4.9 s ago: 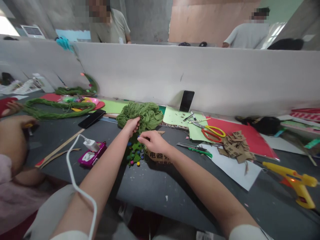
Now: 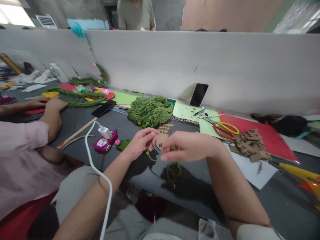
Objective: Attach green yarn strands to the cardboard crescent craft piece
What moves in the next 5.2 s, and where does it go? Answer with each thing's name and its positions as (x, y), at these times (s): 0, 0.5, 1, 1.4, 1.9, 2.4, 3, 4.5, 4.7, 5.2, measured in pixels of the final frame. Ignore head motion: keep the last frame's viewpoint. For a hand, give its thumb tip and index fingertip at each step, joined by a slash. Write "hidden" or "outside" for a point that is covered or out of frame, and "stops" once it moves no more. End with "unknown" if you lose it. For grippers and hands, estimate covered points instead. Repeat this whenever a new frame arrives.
long green yarn strand: (158, 149) (174, 157) (170, 151) (174, 153) (174, 152) (163, 144) (150, 150) (165, 126) (166, 127) (151, 123)
left hand: (157, 133)/(158, 134) (190, 190)/(192, 199) (149, 119)/(148, 114) (153, 123)/(155, 122) (151, 114)/(149, 116) (157, 116)/(158, 118) (141, 126)/(156, 120) (169, 141)/(171, 138) (167, 139)/(170, 149) (126, 116)/(139, 112)
right hand: (163, 158)/(169, 161) (158, 116)/(155, 120) (157, 140)/(157, 144) (161, 133)/(160, 135) (159, 130)/(158, 129) (161, 126)/(157, 117) (153, 175)/(143, 173) (176, 106)/(167, 117) (177, 110)/(167, 109) (173, 133)/(171, 145)

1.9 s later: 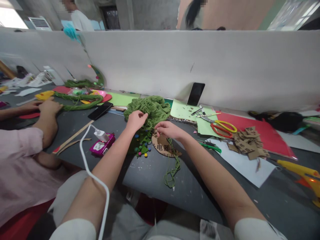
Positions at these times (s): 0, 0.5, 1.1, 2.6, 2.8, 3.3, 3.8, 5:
long green yarn strand: (173, 153) (161, 146) (146, 153) (161, 128) (162, 129) (146, 126) (213, 138) (171, 142)
left hand: (148, 116)/(146, 118) (153, 117)/(154, 119) (136, 129)/(152, 122) (166, 142)/(168, 140) (163, 142)/(167, 152) (120, 119)/(133, 114) (178, 157)/(176, 165) (154, 122)/(153, 127)
right hand: (157, 131)/(155, 131) (158, 128)/(154, 118) (148, 180)/(139, 179) (170, 107)/(162, 119) (172, 112)/(163, 110) (169, 135)/(168, 148) (315, 87)/(276, 107) (154, 122)/(155, 128)

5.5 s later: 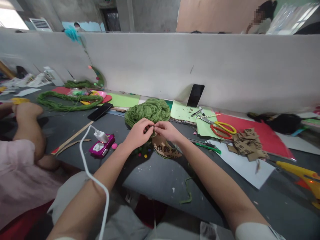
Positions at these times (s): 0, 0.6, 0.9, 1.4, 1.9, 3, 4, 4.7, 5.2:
long green yarn strand: (171, 145) (179, 149) (179, 149) (180, 147) (181, 149) (179, 144) (178, 147) (178, 150) (178, 150)
left hand: (153, 129)/(156, 128) (147, 123)/(145, 114) (149, 131)/(150, 130) (149, 128)/(149, 128) (153, 134)/(152, 132) (149, 124)/(154, 114) (153, 122)/(151, 118) (145, 116)/(146, 117) (151, 123)/(148, 120)
right hand: (153, 129)/(155, 131) (156, 135)/(157, 137) (156, 136)/(157, 138) (159, 134)/(160, 135) (157, 137)/(158, 138) (161, 125)/(162, 127) (157, 126)/(158, 129) (158, 126)/(159, 127) (155, 128)/(156, 130)

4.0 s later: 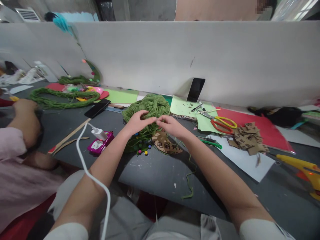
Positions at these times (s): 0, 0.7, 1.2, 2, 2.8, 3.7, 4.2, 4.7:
long green yarn strand: (179, 143) (177, 146) (177, 146) (176, 142) (179, 145) (187, 181) stops
left hand: (152, 118)/(150, 114) (144, 112)/(145, 113) (151, 119)/(148, 116) (149, 111)/(140, 116) (148, 118)/(149, 116) (171, 135)/(176, 128) (151, 125)/(152, 119) (151, 127)/(155, 124)
right hand: (157, 122)/(158, 125) (158, 122)/(159, 123) (155, 124)/(155, 126) (161, 119)/(161, 121) (156, 125)/(152, 123) unknown

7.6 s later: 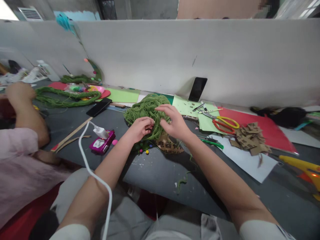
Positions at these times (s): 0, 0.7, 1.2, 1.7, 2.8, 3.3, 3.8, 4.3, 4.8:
long green yarn strand: (183, 179) (183, 146) (180, 146) (180, 146) (173, 142) (175, 139) (143, 121) (185, 129) (155, 134)
left hand: (154, 124)/(153, 123) (150, 120)/(149, 119) (127, 106)/(137, 101) (134, 107)/(142, 96) (162, 129)/(164, 124) (164, 124)/(164, 123) (126, 96)/(129, 99) (163, 130)/(170, 130) (150, 129)/(156, 133)
right hand: (164, 120)/(156, 114) (162, 130)/(163, 132) (167, 131)/(164, 129) (163, 131)/(160, 130) (160, 117)/(159, 125) (171, 111)/(163, 110) (157, 133)/(159, 138) (230, 112)/(211, 129) (167, 115)/(162, 113)

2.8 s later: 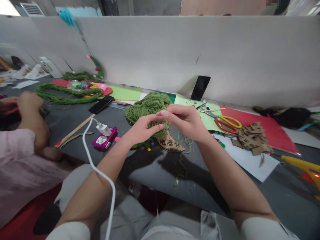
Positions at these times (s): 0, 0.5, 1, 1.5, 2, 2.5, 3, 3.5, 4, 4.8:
long green yarn strand: (178, 139) (177, 134) (144, 116) (189, 125) (158, 129) (155, 122) (193, 124) (137, 124) (195, 118) (166, 168)
left hand: (165, 126)/(167, 122) (167, 121)/(167, 121) (129, 93)/(132, 96) (166, 127)/(173, 127) (154, 125)/(160, 130) (154, 118)/(158, 119) (171, 136)/(171, 141) (141, 105)/(148, 111) (174, 139)/(174, 146) (169, 165)/(174, 164)
right hand: (164, 114)/(162, 122) (175, 108)/(167, 107) (160, 130)/(162, 136) (239, 107)/(220, 123) (171, 112)/(165, 111) (165, 127)/(164, 134) (225, 110)/(207, 130) (161, 138)/(157, 137) (285, 116)/(265, 145) (159, 126)/(154, 125)

